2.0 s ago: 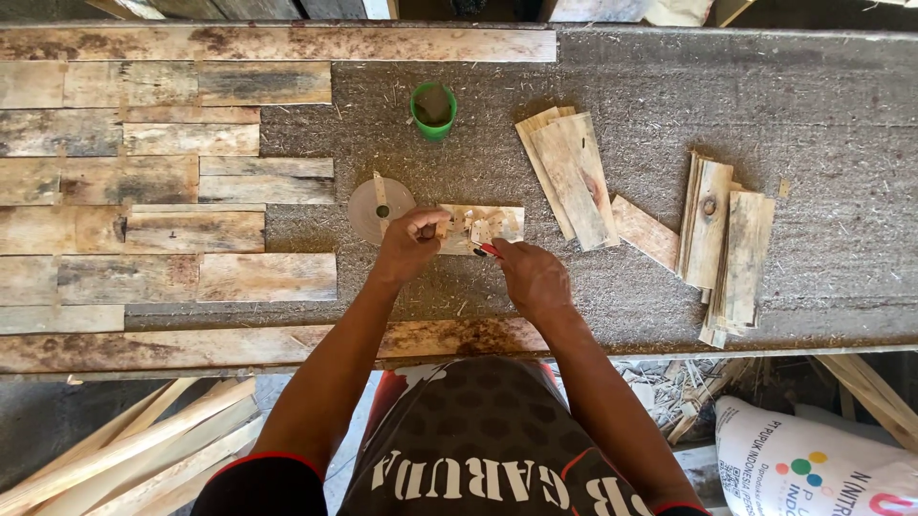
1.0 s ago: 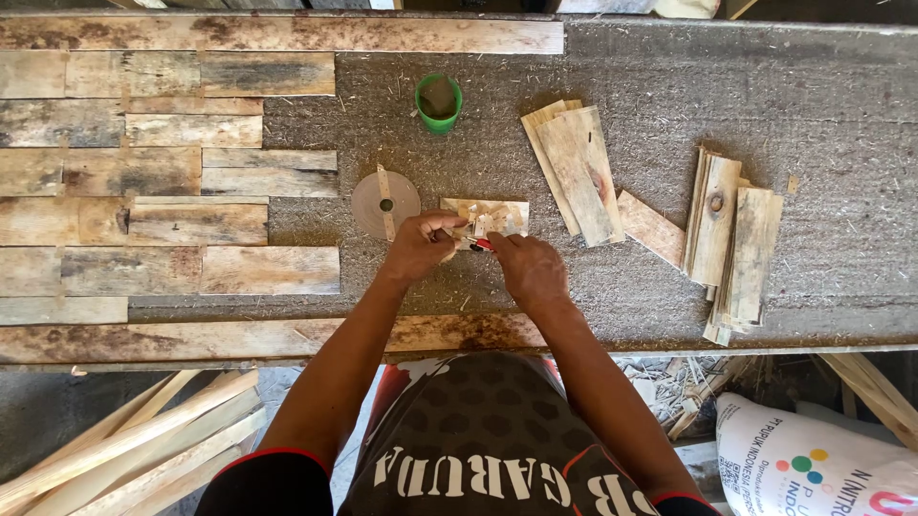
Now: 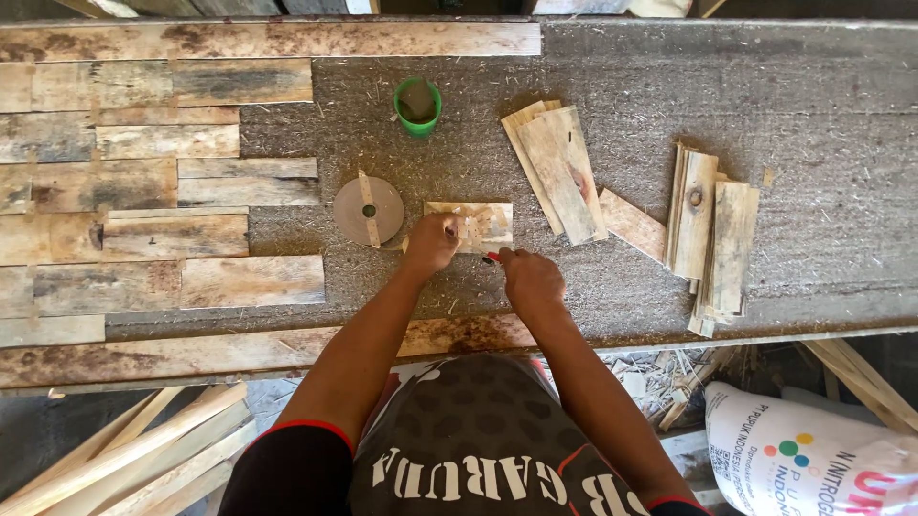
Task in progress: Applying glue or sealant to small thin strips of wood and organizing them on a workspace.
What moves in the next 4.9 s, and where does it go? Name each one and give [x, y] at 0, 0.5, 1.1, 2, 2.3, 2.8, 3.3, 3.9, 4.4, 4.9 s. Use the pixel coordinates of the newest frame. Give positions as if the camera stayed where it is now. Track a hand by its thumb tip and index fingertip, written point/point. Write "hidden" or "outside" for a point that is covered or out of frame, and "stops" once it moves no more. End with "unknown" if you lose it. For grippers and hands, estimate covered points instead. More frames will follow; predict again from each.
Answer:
red utility knife: [493, 258] [498, 251] [474, 249] [468, 251] [489, 259] [497, 259] [474, 249] [471, 245] [472, 248] [493, 258]
strip of brown paper tape: [453, 232] [449, 227] [439, 236] [449, 253] [451, 235] [451, 239] [443, 239] [448, 236] [452, 243] [402, 241]
left hand: [454, 236]/[461, 220] [448, 227]/[449, 216] [438, 244]/[440, 222] [451, 255]/[460, 230] [450, 237]/[458, 226] [450, 236]/[453, 228] [444, 244]/[446, 229] [442, 243]/[451, 218] [445, 242]/[462, 228] [449, 230]/[452, 228]
right hand: [516, 269]/[506, 259] [510, 259]/[509, 254] [487, 259]/[480, 241] [495, 267]/[487, 251] [509, 272]/[505, 262] [513, 268]/[509, 260] [487, 257]/[483, 242] [491, 252]/[481, 237] [497, 266]/[490, 249] [515, 269]/[507, 261]

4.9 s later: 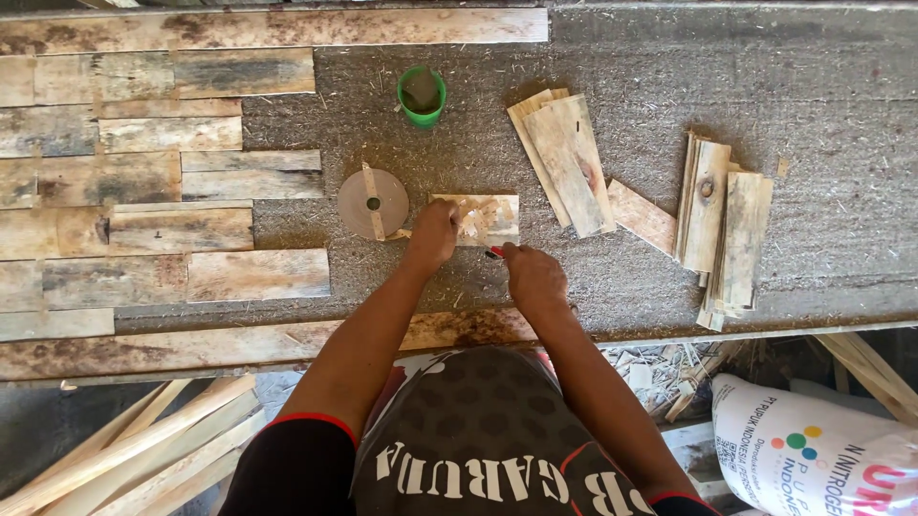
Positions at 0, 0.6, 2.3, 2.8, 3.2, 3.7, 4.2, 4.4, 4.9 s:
red utility knife: [496, 252] [505, 249] [514, 229] [488, 216] [536, 222] [626, 256] [657, 296] [584, 258] [483, 264]
strip of brown paper tape: [404, 234] [424, 186] hidden [443, 205] [462, 214] [536, 223] [512, 265] [493, 268] [426, 257]
left hand: [452, 223]/[455, 221] [426, 183]/[425, 164] unknown
right hand: [518, 264]/[511, 255] [518, 258]/[514, 247] [487, 232]/[490, 230] [425, 233]/[443, 168] [489, 208]/[497, 213] [613, 230]/[594, 233] [641, 279]/[657, 278] [566, 249]/[570, 244] [465, 280]/[474, 278]

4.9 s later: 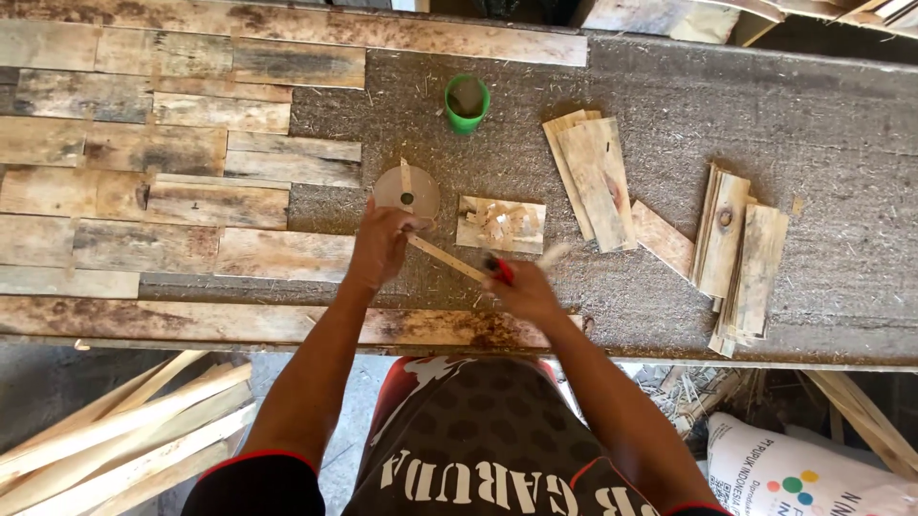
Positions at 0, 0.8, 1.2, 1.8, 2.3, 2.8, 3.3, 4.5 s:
red utility knife: [501, 269] [613, 265] [525, 257] [515, 264] [517, 229] [519, 227] [522, 251] [514, 256]
strip of brown paper tape: [448, 258] [492, 264] [480, 244] [465, 286] [483, 258] [488, 246] [476, 268] [473, 275]
left hand: [408, 227]/[419, 228] [384, 238]/[393, 240] [428, 232]/[424, 213] [441, 255]/[460, 242] [477, 266]/[478, 259] [483, 256]/[481, 250] [482, 247]/[488, 229] [480, 243]/[492, 225]
right hand: [483, 283]/[490, 283] [595, 275]/[604, 281] [514, 274]/[520, 274] [494, 285]/[495, 280] [491, 245]/[497, 239] [506, 235]/[512, 230] [535, 254]/[525, 244] [533, 264]/[529, 259]

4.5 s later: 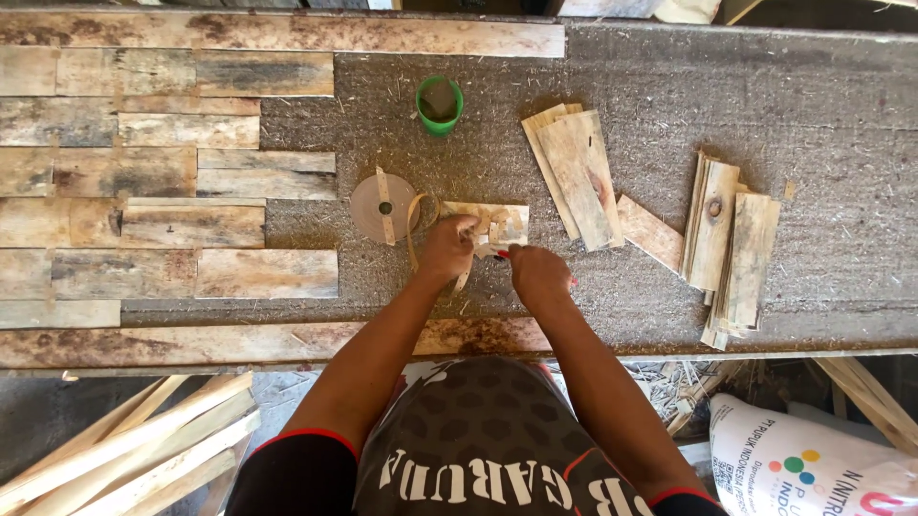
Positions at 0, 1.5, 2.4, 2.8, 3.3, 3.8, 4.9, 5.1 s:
strip of brown paper tape: [463, 275] [409, 239] [459, 265] [451, 266] [459, 266] [463, 264] [454, 256] [456, 254]
left hand: [469, 243]/[480, 223] [456, 239]/[475, 199] [462, 238]/[466, 233] [460, 242]/[464, 223] [468, 241]/[475, 222] [471, 244]/[479, 218] [459, 233]/[457, 230] [458, 237]/[454, 231]
right hand: [523, 262]/[519, 257] [531, 267]/[520, 256] [530, 257]/[522, 249] [527, 261]/[519, 245] [518, 255]/[507, 242] [513, 250]/[502, 236] [537, 270]/[524, 255] [531, 262]/[519, 248]

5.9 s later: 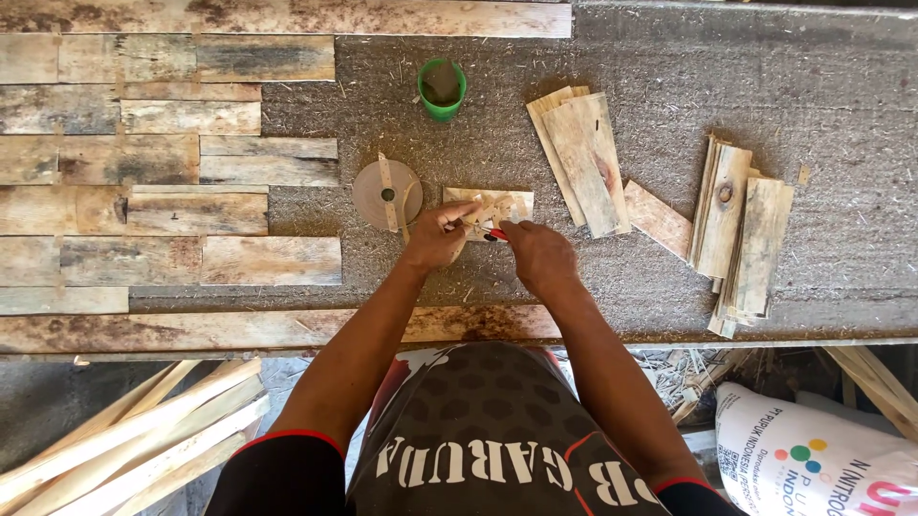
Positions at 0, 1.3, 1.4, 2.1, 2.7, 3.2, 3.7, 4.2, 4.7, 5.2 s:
red utility knife: [496, 234] [505, 244] [509, 246] [504, 240] [497, 234] [495, 233] [508, 247] [517, 246] [496, 241] [492, 238]
strip of brown paper tape: [462, 241] [465, 236] [465, 236] [465, 239] [466, 238] [466, 242] [409, 222] [458, 234] [460, 240] [463, 242]
left hand: [472, 226]/[480, 206] [462, 219]/[476, 198] [462, 216]/[475, 202] [466, 226]/[473, 206] [469, 230]/[480, 213] [468, 231]/[480, 211] [469, 222]/[482, 213] [462, 223]/[467, 213] [467, 230]/[463, 223] [467, 237]/[478, 214]
right hand: [513, 240]/[502, 225] [525, 254]/[517, 245] [529, 258]/[521, 247] [518, 247]/[511, 231] [524, 246]/[504, 225] [519, 249]/[504, 229] [529, 260]/[520, 249] [532, 252]/[524, 239] [514, 249]/[504, 232] [521, 248]/[501, 228]

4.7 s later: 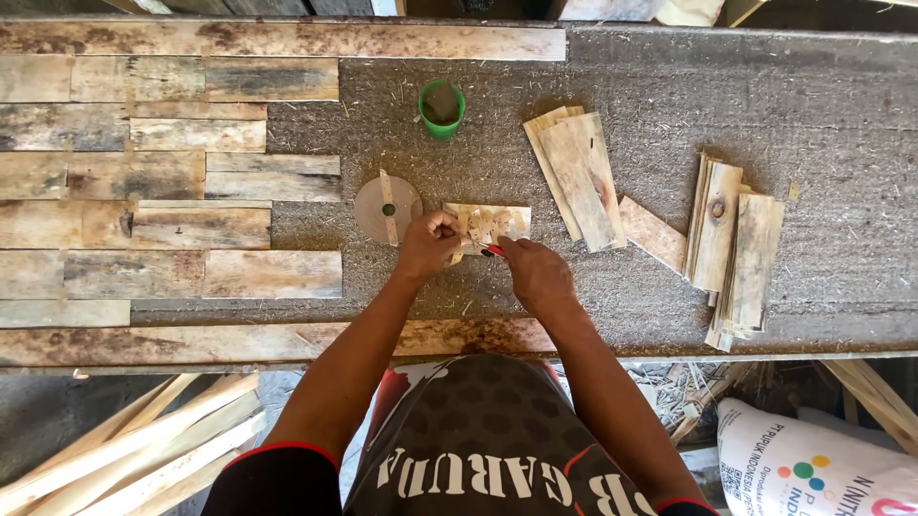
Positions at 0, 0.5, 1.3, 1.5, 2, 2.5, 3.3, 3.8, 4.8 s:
strip of brown paper tape: [459, 249] [462, 251] [470, 243] [463, 233] [462, 233] [463, 237] [466, 240] [465, 228] [456, 240]
left hand: [466, 239]/[462, 233] [466, 246]/[476, 224] [470, 243]/[482, 222] [467, 235]/[478, 216] [460, 236]/[467, 228] [468, 240]/[467, 231] [462, 244]/[474, 223] [465, 231]/[472, 224] [460, 236]/[462, 222]
right hand: [512, 257]/[501, 240] [519, 256]/[498, 236] [515, 260]/[509, 248] [526, 265]/[520, 257] [528, 265]/[519, 250] [519, 262]/[503, 241] [513, 258]/[496, 236] [529, 269]/[522, 259] [518, 258]/[497, 236]

